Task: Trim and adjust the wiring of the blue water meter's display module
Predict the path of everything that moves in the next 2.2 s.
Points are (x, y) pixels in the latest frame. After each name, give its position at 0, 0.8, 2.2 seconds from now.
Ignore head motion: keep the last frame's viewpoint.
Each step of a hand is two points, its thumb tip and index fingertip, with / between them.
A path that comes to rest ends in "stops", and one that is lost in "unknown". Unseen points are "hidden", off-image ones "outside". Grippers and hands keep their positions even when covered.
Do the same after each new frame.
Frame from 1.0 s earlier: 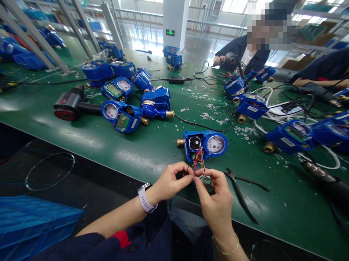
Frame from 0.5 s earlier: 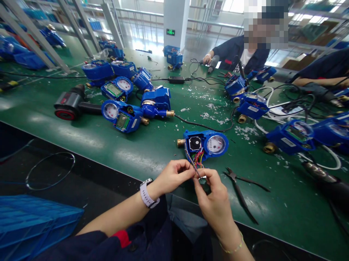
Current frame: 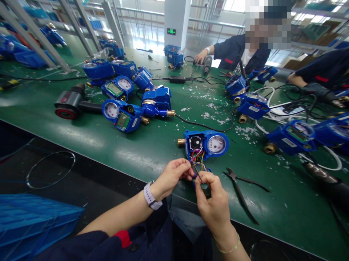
thin screwdriver with dark green handle: (201, 181) (195, 173) (223, 200)
left hand: (195, 164)/(191, 171) (200, 167)/(193, 172) (189, 187)/(194, 173)
right hand: (200, 181)/(199, 181) (198, 177)/(196, 174) (215, 199)/(215, 197)

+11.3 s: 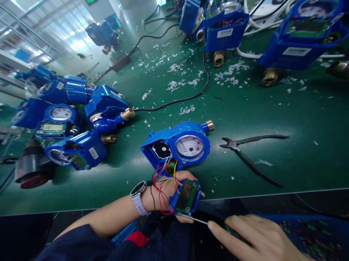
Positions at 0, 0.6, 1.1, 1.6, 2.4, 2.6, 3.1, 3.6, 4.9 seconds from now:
wired LCD display module: (186, 196) (186, 197) (187, 198) (188, 193) (188, 197) (187, 197) (185, 188) (183, 178) (162, 223)
thin screwdriver with dark green handle: (214, 225) (211, 227) (215, 223) (215, 228) (219, 237) (236, 222) (281, 183) (266, 130) hidden
left hand: (192, 235)/(195, 189) (193, 224)/(195, 186) (190, 231)/(196, 186) (193, 210)/(193, 179) (193, 233)/(196, 185) (193, 223)/(196, 184) (191, 211)/(184, 162) (180, 192)/(172, 161) outside/(193, 218)
right hand: (237, 238)/(210, 228) (219, 225)/(205, 223) (228, 225)/(206, 222) (226, 232)/(203, 223) (253, 242)/(213, 227) unknown

